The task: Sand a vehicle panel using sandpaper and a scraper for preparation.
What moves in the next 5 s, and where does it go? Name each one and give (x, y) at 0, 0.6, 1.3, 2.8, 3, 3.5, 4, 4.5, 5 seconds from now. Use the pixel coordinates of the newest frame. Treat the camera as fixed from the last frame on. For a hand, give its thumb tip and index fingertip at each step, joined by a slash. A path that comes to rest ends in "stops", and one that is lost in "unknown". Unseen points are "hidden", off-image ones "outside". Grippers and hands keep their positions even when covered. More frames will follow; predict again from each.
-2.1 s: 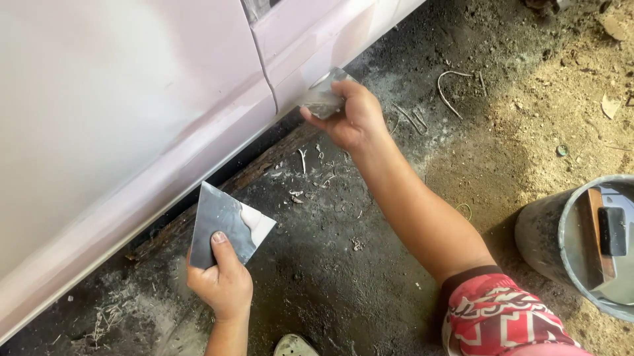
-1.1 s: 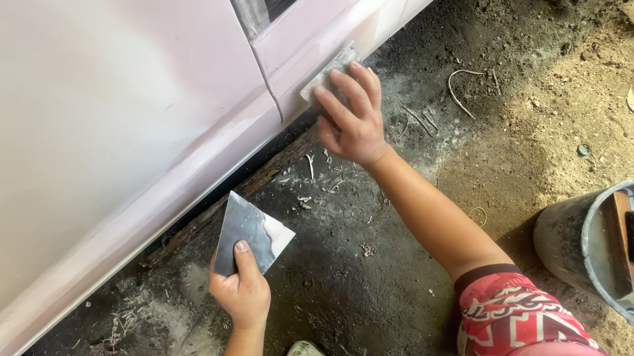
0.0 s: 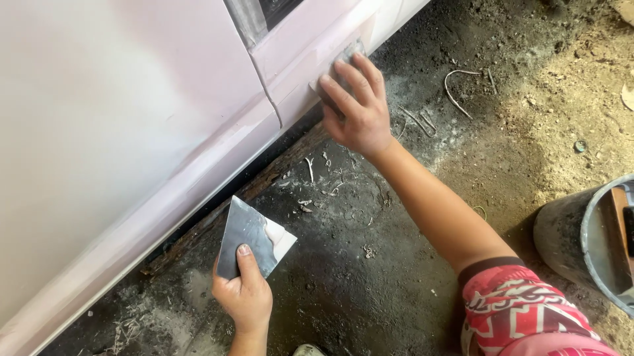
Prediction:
left hand: (243, 247)/(247, 238) (247, 246)/(250, 236) (245, 246)/(247, 239) (207, 260)/(214, 244) (215, 260)/(221, 250) (226, 257)/(231, 245) (227, 256)/(232, 245) (232, 254)/(237, 242) (232, 253)/(238, 242)
right hand: (330, 101)/(326, 74) (342, 97)/(335, 64) (345, 75)/(339, 44) (305, 259)/(282, 240) (333, 151)/(320, 132) (328, 101)/(318, 74) (328, 111)/(319, 88) (307, 114)/(296, 86) (310, 118)/(302, 94)

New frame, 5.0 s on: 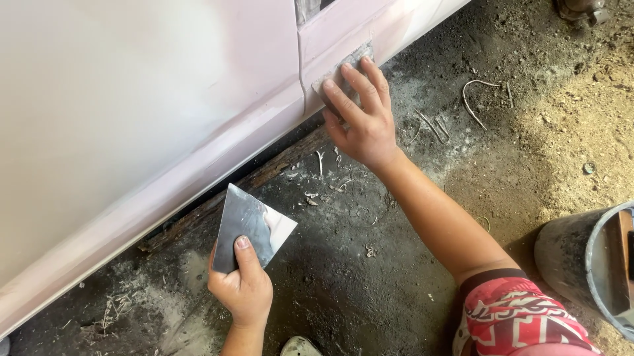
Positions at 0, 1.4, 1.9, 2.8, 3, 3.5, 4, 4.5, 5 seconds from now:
left hand: (242, 238)/(248, 228) (217, 259)/(222, 248) (224, 255)/(234, 250) (234, 251)/(237, 241) (236, 250)/(242, 242) (240, 247)/(245, 238) (240, 248)/(247, 241) (239, 245)/(246, 236) (228, 231)/(226, 210)
right hand: (331, 110)/(326, 83) (369, 116)/(365, 89) (358, 89)/(358, 57) (381, 70)/(382, 34) (383, 73)/(383, 39) (364, 106)/(365, 75) (352, 94)/(352, 62) (349, 124)/(348, 101) (329, 238)/(307, 213)

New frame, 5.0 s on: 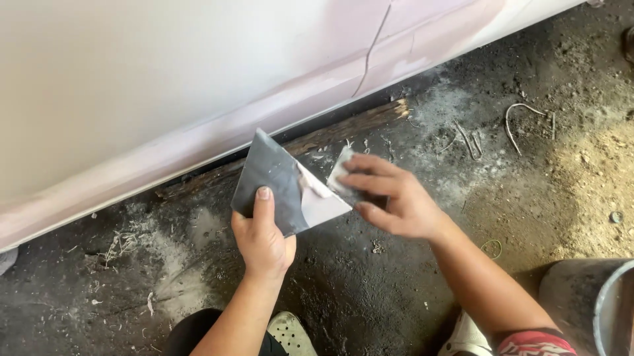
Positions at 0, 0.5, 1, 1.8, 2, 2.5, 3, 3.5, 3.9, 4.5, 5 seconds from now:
left hand: (264, 190)/(263, 171) (249, 213)/(255, 208) (253, 215)/(257, 208) (254, 211)/(260, 201) (267, 205)/(268, 187) (256, 210)/(263, 198) (254, 217)/(259, 210) (254, 215)/(259, 208) (255, 215)/(257, 205) (259, 217)/(262, 208) (261, 217)/(265, 210)
right hand: (360, 210)/(341, 183) (354, 163)/(349, 141) (377, 83)/(374, 46) (368, 141)/(366, 113) (352, 248)/(328, 220) (330, 241)/(308, 216) (372, 94)/(369, 58) (370, 80)/(369, 48) (372, 81)/(369, 47) (363, 99)/(363, 73) (384, 102)/(382, 77)

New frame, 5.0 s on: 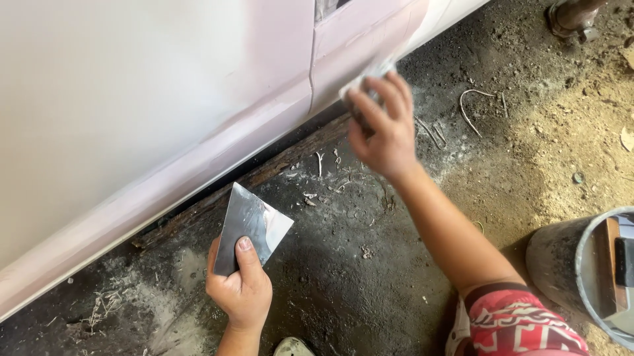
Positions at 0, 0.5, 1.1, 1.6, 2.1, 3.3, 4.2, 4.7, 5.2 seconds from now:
left hand: (244, 239)/(248, 232) (243, 236)/(245, 227) (247, 237)/(249, 228) (241, 230)/(239, 209) (247, 231)/(252, 223) (258, 224)/(262, 213) (280, 212)/(280, 199) (282, 209)/(283, 196) (286, 211)/(289, 198)
right hand: (357, 113)/(353, 90) (359, 86)/(355, 52) (354, 106)/(354, 82) (333, 255)/(301, 230) (306, 257)/(283, 236) (431, 81)/(405, 65) (460, 20)/(428, 18) (490, 34)/(464, 20) (436, 37)/(410, 29)

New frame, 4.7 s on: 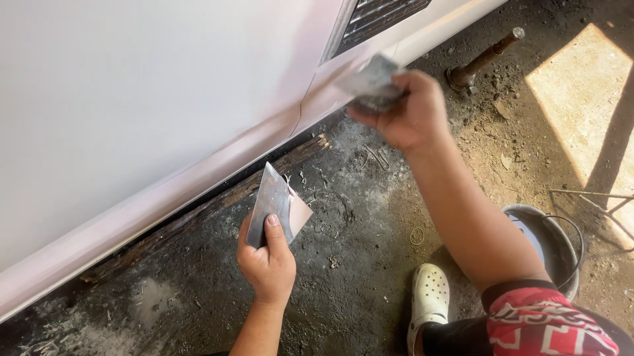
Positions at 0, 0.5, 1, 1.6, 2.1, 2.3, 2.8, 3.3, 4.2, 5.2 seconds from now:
left hand: (271, 217)/(270, 208) (274, 218)/(275, 209) (271, 218)/(271, 210) (241, 251)/(243, 239) (245, 259)/(244, 259) (237, 247)/(237, 250) (246, 240)/(244, 235) (249, 237)/(248, 230) (251, 233)/(251, 228) (254, 234)/(252, 224)
right hand: (396, 79)/(380, 73) (364, 84)/(347, 81) (382, 76)/(364, 64) (329, 221)/(301, 204) (325, 258)/(298, 240) (374, 158)/(355, 143) (374, 89)/(361, 83) (373, 57)/(364, 62) (385, 60)/(372, 59) (356, 96)/(344, 92)

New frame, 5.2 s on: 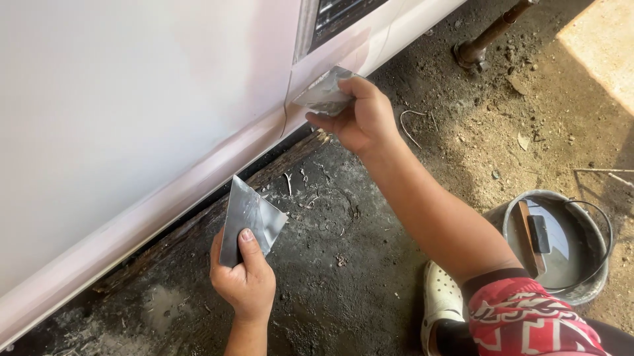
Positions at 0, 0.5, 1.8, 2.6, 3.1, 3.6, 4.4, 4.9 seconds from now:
left hand: (245, 231)/(243, 220) (248, 231)/(244, 223) (260, 249)/(252, 235) (212, 270)/(217, 259) (221, 263)/(225, 254) (214, 266)/(222, 264) (216, 265)/(223, 264) (213, 271)/(218, 268)
right hand: (345, 82)/(334, 78) (346, 49)/(342, 55) (312, 230)/(286, 229) (326, 160)/(297, 144) (300, 235)/(272, 223) (318, 122)/(302, 101) (304, 113)/(286, 90) (302, 118)/(288, 99)

